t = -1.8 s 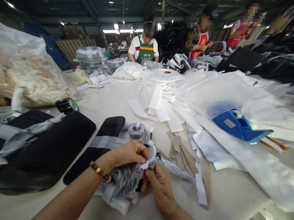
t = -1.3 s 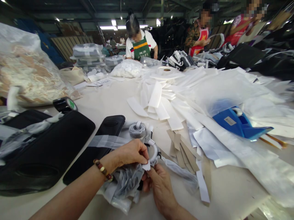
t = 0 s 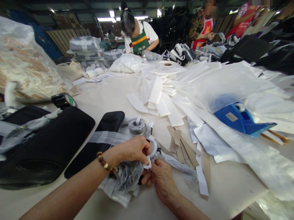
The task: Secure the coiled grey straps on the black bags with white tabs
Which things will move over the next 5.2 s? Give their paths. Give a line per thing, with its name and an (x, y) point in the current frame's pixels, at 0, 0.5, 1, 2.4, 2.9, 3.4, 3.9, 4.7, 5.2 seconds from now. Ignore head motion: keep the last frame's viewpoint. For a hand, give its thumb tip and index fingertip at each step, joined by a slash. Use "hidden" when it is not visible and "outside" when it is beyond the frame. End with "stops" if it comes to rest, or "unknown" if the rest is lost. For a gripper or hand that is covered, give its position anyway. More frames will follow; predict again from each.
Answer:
left hand: (147, 166)/(147, 159) (145, 166)/(142, 160) (144, 162)/(141, 160) (142, 163)/(145, 166) (145, 168)/(147, 170) (144, 163)/(144, 170) (144, 163)/(147, 155) (142, 164)/(148, 161) (141, 165)/(148, 161)
right hand: (147, 159)/(144, 164) (148, 167)/(144, 168) (146, 166)/(144, 170) (146, 165)/(150, 171) (147, 163)/(152, 165) (151, 168)/(150, 169) (150, 162)/(148, 160) (148, 164)/(147, 164) (154, 160)/(151, 164)

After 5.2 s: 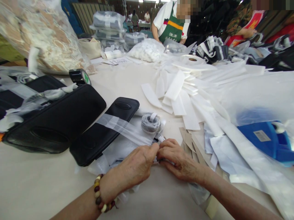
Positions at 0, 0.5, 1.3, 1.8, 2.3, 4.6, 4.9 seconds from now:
black bag with wrapped grey straps and plastic band: (123, 142) (124, 141) (124, 141) (124, 141) (123, 141) (128, 138) (119, 140)
left hand: (147, 161)/(156, 160) (149, 160)/(155, 160) (150, 160)/(156, 161) (150, 161)/(156, 162) (145, 162)/(154, 165) (156, 156)/(155, 161) (149, 162)/(154, 158)
right hand: (163, 160)/(159, 163) (159, 161)/(157, 163) (158, 161)/(158, 163) (156, 162)/(155, 161) (158, 159)/(157, 163) outside (169, 176)/(165, 178)

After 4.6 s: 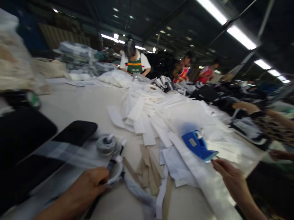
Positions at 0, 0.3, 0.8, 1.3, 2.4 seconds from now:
black bag with wrapped grey straps and plastic band: (76, 166) (63, 172) (58, 171) (55, 174) (58, 172)
left hand: (109, 180)/(107, 186) (100, 190)/(106, 183) (100, 187)/(109, 178) (98, 188)/(108, 181) (99, 188)/(106, 180)
right hand: (210, 163)/(210, 163) (111, 194)/(111, 201) (103, 181)/(106, 194) (110, 179)/(108, 191) (104, 190)/(108, 191)

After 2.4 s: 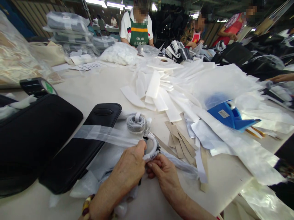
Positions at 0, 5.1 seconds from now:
black bag with wrapped grey straps and plastic band: (100, 150) (114, 72)
left hand: (140, 160)/(145, 154) outside
right hand: (147, 162)/(149, 163) (58, 91)/(66, 99)

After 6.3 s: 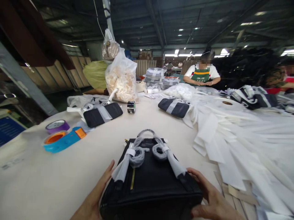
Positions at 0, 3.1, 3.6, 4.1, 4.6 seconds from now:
black bag with coiled grey straps: (149, 177) (154, 182) (151, 178) (151, 176) (152, 174)
left hand: (122, 217)/(115, 168) (136, 178)/(134, 178) (131, 180)/(133, 178) (137, 172)/(136, 174) (136, 175)/(134, 178)

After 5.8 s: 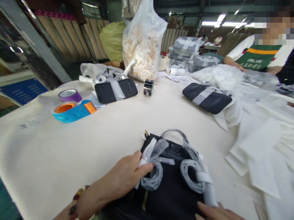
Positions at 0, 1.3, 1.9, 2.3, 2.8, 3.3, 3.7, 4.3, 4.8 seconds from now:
black bag with coiled grey straps: (168, 180) (171, 186) (165, 183) (169, 182) (169, 179) (168, 178) (168, 176) (173, 179) (170, 176)

